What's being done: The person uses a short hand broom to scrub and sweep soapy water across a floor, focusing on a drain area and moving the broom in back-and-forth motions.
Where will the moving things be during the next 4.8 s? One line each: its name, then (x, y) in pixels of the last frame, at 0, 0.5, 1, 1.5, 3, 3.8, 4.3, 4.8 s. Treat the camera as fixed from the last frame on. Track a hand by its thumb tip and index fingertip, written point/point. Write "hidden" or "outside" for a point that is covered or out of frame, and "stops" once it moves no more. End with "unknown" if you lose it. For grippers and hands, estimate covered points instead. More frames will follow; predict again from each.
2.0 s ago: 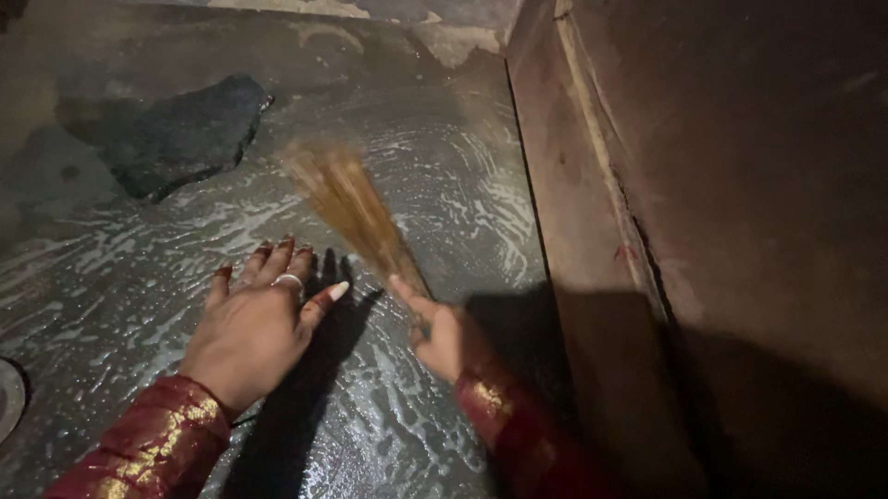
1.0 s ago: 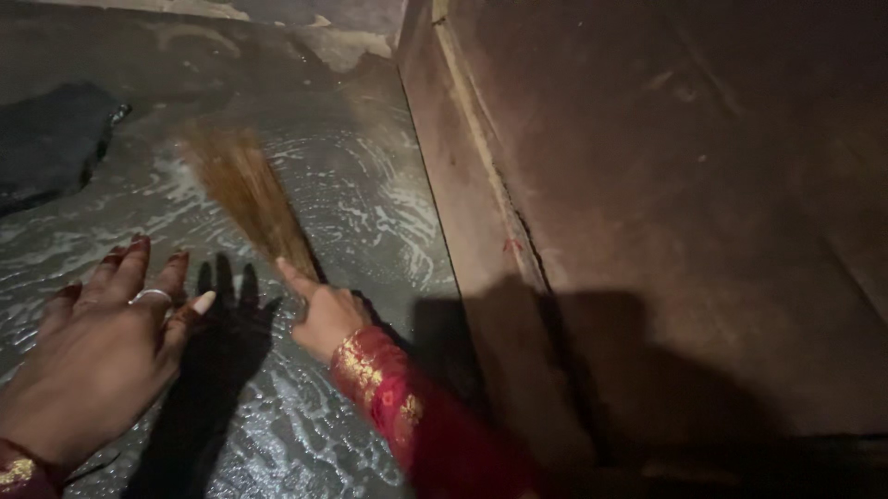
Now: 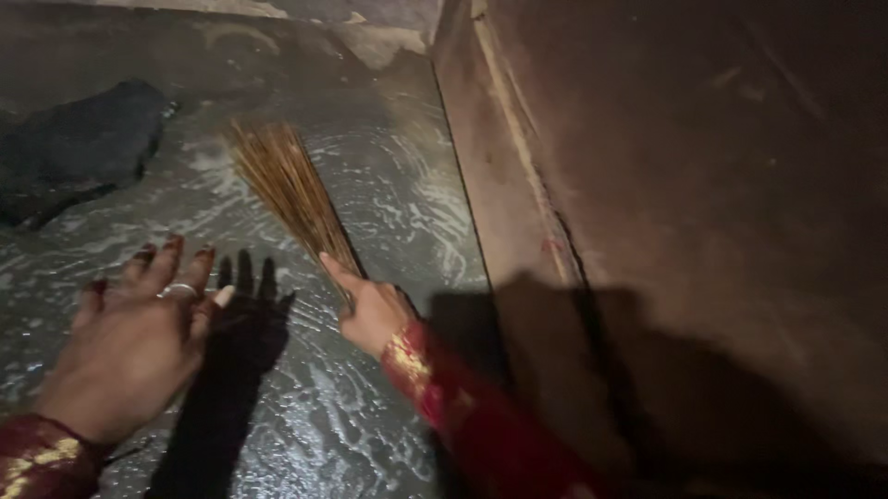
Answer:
short straw hand broom: (305, 211) (300, 189) (276, 212) (332, 213) (313, 164) (344, 186) (152, 181) (82, 155)
left hand: (207, 314)/(200, 252) (197, 314)/(192, 250) (179, 317)/(172, 247) (192, 304)/(183, 239) (236, 308)/(230, 252) (69, 336)/(83, 241) (34, 394)/(38, 318) outside
right hand: (346, 309)/(321, 244) (319, 292)/(311, 227) (319, 328)/(298, 253) (365, 323)/(350, 257) (378, 264)/(351, 206) (373, 296)/(360, 226) (255, 286)/(192, 209) (210, 239)/(135, 177)

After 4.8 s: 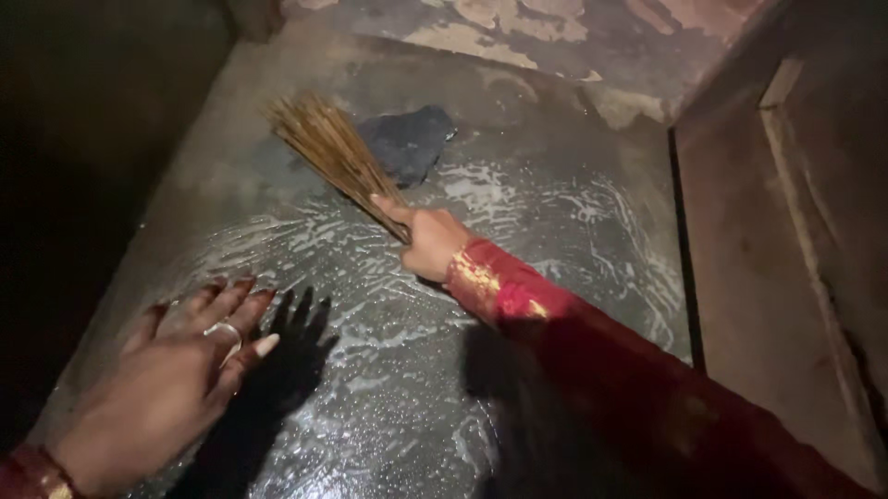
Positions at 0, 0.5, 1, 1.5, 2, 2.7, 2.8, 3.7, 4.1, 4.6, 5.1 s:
short straw hand broom: (347, 164) (315, 164) (432, 158) (535, 183) (410, 189) (395, 183) (390, 179) (359, 185) (238, 219) (314, 225) (240, 240)
dark flat stone slab: (400, 146) (400, 146) (478, 127) (575, 149) (571, 136) stops
left hand: (251, 352)/(259, 283) (261, 344)/(270, 279) (259, 355)/(272, 289) (268, 357)/(290, 288) (283, 349)/(306, 276) (366, 306)/(381, 244) (362, 301)/(373, 246) (315, 297)/(339, 242) (293, 283)/(292, 224) (307, 300)/(321, 235) (310, 300)/(318, 240)
right hand: (412, 250)/(374, 187) (380, 257)/(347, 209) (455, 235)/(440, 194) (543, 264)/(540, 213) (441, 290)/(419, 225) (428, 291)/(409, 231) (411, 286)/(397, 223) (429, 290)/(390, 233) (343, 329)/(324, 300) (426, 326)/(365, 284) (346, 336)/(334, 317)

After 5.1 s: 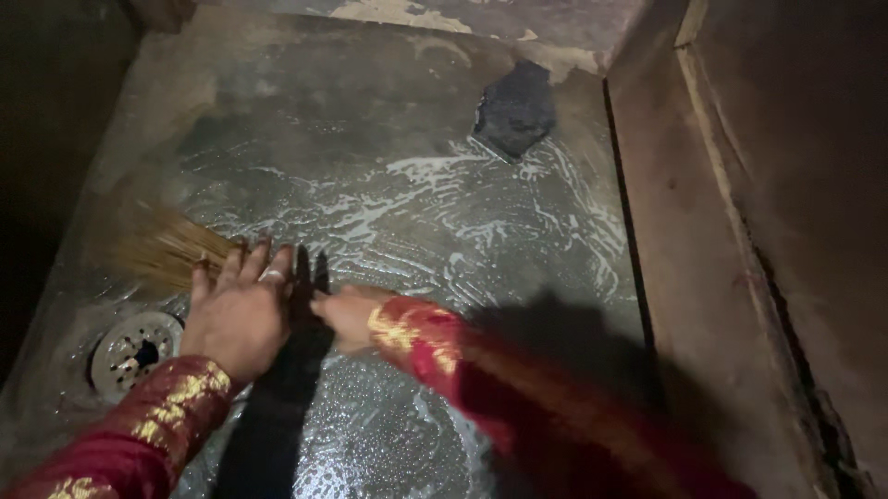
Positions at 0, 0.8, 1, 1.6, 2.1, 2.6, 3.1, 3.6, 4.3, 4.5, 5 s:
short straw hand broom: (201, 254) (267, 238) (310, 233) (268, 227) (274, 234) (284, 231) (265, 230) (284, 219) (277, 218) (279, 231) (272, 245)
left hand: (283, 301)/(281, 242) (281, 321)/(286, 253) (285, 327)/(288, 251) (290, 309)/(287, 250) (297, 308)/(304, 245) (304, 304)/(307, 253) (283, 306)/(296, 254) (270, 313)/(279, 260) (256, 312)/(267, 258) (252, 316)/(267, 253) (286, 318)/(274, 250)
right hand: (325, 331)/(311, 315) (380, 339)/(320, 295) (430, 311)/(381, 274) (382, 316)/(340, 277) (385, 315)/(350, 293) (383, 318)/(342, 274) (380, 291)/(333, 266) (378, 278)/(321, 238) (375, 280)/(322, 238) (382, 277)/(319, 242) (375, 302)/(322, 262)

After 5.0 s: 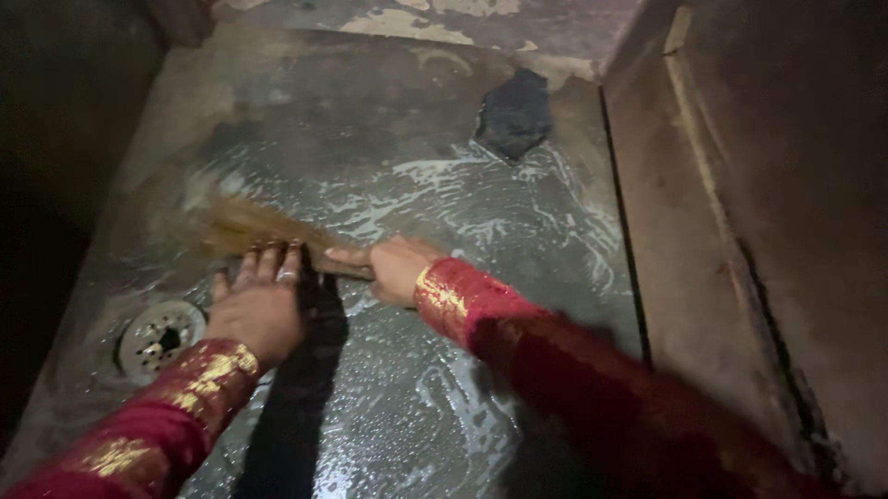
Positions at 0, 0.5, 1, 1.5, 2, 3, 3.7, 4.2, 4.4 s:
short straw hand broom: (287, 236) (270, 234) (224, 259) (238, 236) (258, 238) (255, 289) (268, 277) (276, 267) (270, 273)
left hand: (298, 305)/(288, 242) (303, 304)/(293, 244) (284, 290)/(282, 232) (282, 282)/(279, 232) (276, 291)/(277, 235) (299, 319)/(305, 261) (297, 314)/(305, 257) (295, 308)/(307, 253) (313, 321)/(317, 256)
right hand: (380, 291)/(332, 253) (375, 290)/(317, 256) (349, 313)/(312, 293) (350, 278)/(302, 261) (378, 267)/(312, 256) (412, 321)/(342, 310) (409, 309)/(341, 291) (412, 292)/(344, 282) (424, 294)/(351, 282)

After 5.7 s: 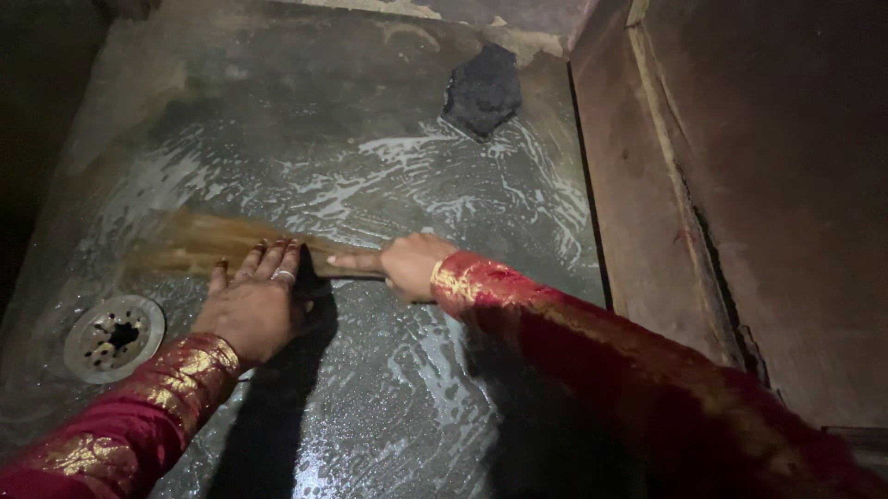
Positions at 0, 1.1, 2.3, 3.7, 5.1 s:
short straw hand broom: (257, 247) (231, 201) (200, 236) (239, 212) (258, 194)
left hand: (304, 301)/(287, 246) (275, 304)/(257, 245) (248, 282)/(249, 227) (246, 281)/(248, 224) (262, 307)/(274, 243)
right hand: (399, 277)/(336, 257) (338, 245)/(273, 222) (325, 272)/(274, 258) (353, 269)/(291, 232) (358, 277)/(308, 246)

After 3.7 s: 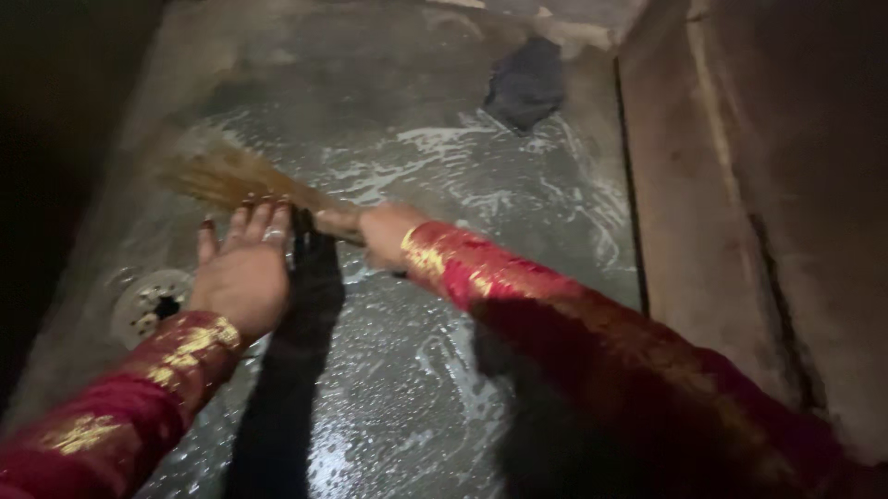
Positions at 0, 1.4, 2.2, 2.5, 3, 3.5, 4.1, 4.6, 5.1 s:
short straw hand broom: (271, 190) (289, 174) (281, 123) (226, 160) (263, 182) (311, 142) (292, 191) (309, 182) (305, 202)
left hand: (274, 259)/(279, 203) (288, 286)/(302, 223) (294, 275)/(298, 209) (275, 260)/(282, 224) (285, 272)/(289, 222) (279, 273)/(286, 226) (285, 270)/(290, 215) (287, 279)/(294, 214) (292, 277)/(295, 214)
right hand: (379, 254)/(320, 213) (383, 263)/(335, 228) (342, 223)/(306, 177) (331, 235)/(270, 212) (395, 224)/(324, 209) (401, 219)/(351, 187) (411, 256)/(347, 236) (422, 253)/(366, 228) (426, 260)/(365, 253)

